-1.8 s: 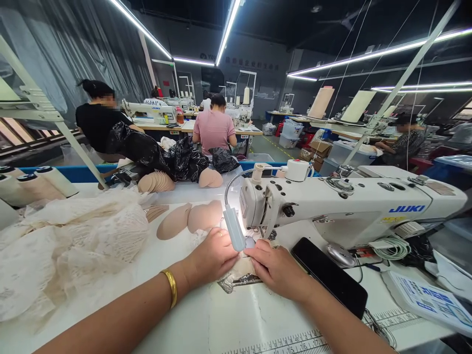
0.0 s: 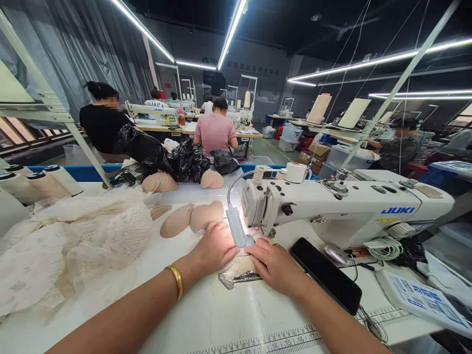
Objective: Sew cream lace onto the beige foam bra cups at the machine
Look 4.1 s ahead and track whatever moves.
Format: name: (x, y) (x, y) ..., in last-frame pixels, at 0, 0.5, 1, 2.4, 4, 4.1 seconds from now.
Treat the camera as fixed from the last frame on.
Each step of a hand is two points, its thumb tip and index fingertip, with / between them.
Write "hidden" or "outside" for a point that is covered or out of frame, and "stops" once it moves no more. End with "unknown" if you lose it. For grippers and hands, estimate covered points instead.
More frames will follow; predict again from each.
foam bra cup with cream lace: (235, 250) (228, 271) (209, 314) outside (246, 279) (245, 277)
left hand: (246, 247)/(241, 255) (222, 270)/(236, 264) (214, 353)/(243, 328) (241, 326)/(247, 304) (237, 285)/(232, 294) (237, 282)/(234, 293)
right hand: (267, 257)/(257, 258) (245, 274)/(244, 250) (248, 331)/(257, 280) (276, 348)/(280, 300) unknown

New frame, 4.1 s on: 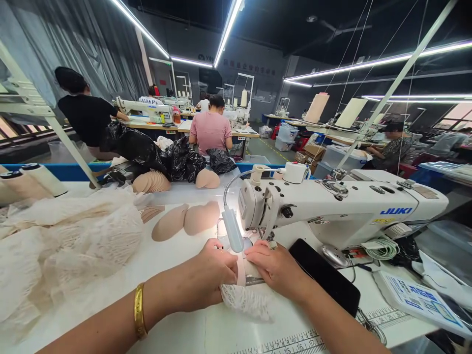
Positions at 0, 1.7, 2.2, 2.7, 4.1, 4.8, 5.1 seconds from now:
foam bra cup with cream lace: (242, 283) (237, 271) (241, 261) stops
left hand: (233, 289)/(230, 301) (222, 266)/(229, 275) (242, 256)/(243, 269) unknown
right hand: (267, 260)/(256, 269) (268, 271)/(258, 283) (274, 252)/(264, 254) (275, 251)/(265, 250) (272, 258)/(255, 244) (274, 250)/(264, 249) (273, 246)/(265, 246)

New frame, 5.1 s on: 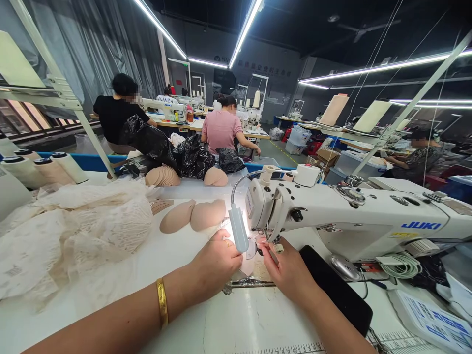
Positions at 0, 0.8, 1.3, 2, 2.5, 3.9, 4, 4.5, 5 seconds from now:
foam bra cup with cream lace: (245, 258) (237, 245) (233, 239) (219, 235) stops
cream lace piece: hidden hidden hidden hidden (175, 322) (185, 290) stops
left hand: (238, 265)/(244, 273) (241, 276)/(247, 284) (243, 250)/(245, 259) (134, 339)/(142, 311) (160, 302)/(160, 306) (210, 217)/(217, 221) (213, 216)/(218, 213) (215, 216)/(219, 217) (219, 222)/(223, 212)
right hand: (277, 247)/(269, 247) (274, 271)/(268, 281) (271, 262)/(257, 260) (265, 273)/(256, 269) (237, 303)/(232, 307) (223, 273)/(226, 261) (225, 269)/(226, 261) stops

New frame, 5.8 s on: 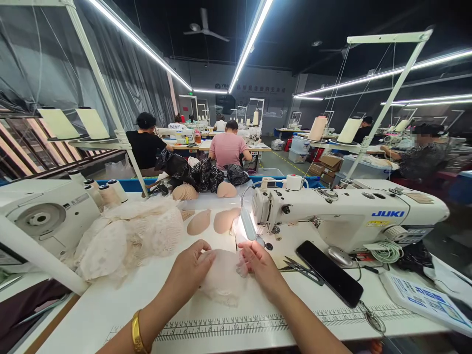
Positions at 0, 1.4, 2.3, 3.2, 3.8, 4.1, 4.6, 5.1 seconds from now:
cream lace piece: (223, 279) (249, 255) (250, 257) (250, 244) (241, 247) (218, 274) (224, 313) (235, 303)
beige foam bra cup: (224, 269) (248, 247) (248, 246) (248, 238) (239, 244) (223, 273) (218, 313) (233, 307)
left hand: (227, 255)/(220, 260) (242, 261)/(247, 268) (260, 256)/(257, 267) (263, 245)/(263, 250) (246, 248)/(250, 252) (210, 268)/(210, 257) (231, 290)/(237, 277) (228, 280)/(234, 270)
right hand: (254, 246)/(248, 250) (277, 259)/(266, 266) (275, 259)/(264, 259) (277, 254)/(268, 257) (267, 255)/(263, 250) (251, 270)/(254, 253) (253, 335)/(249, 310) (262, 302)/(269, 272)

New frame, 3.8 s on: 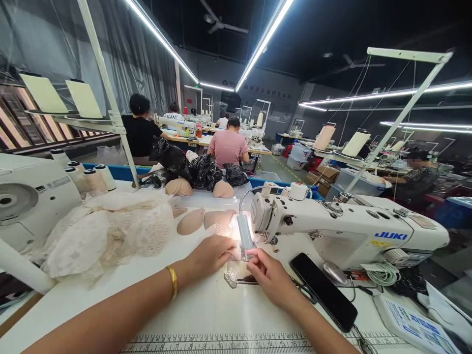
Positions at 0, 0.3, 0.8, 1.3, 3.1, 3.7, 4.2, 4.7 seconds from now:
cream lace piece: (233, 252) (205, 282) (208, 332) (221, 319) (249, 300) (252, 295) (255, 296) (251, 277)
beige foam bra cup: (232, 250) (213, 281) (211, 328) (226, 317) (248, 273) (251, 269) (252, 268) (248, 254)
left hand: (238, 254)/(242, 258) (196, 274)/(198, 261) (218, 307)/(227, 288) (216, 294)/(223, 280) unknown
right hand: (260, 263)/(256, 257) (242, 281)/(247, 260) outside/(236, 327) (252, 321)/(260, 284) (271, 261)/(264, 272) (275, 261)/(262, 265) (276, 263)/(264, 265) (277, 265)/(264, 266)

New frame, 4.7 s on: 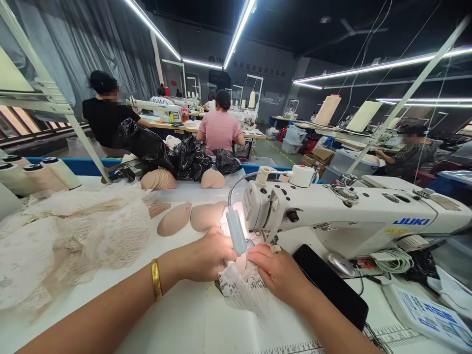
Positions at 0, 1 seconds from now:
right hand: (275, 264)/(260, 266) (278, 253)/(266, 253)

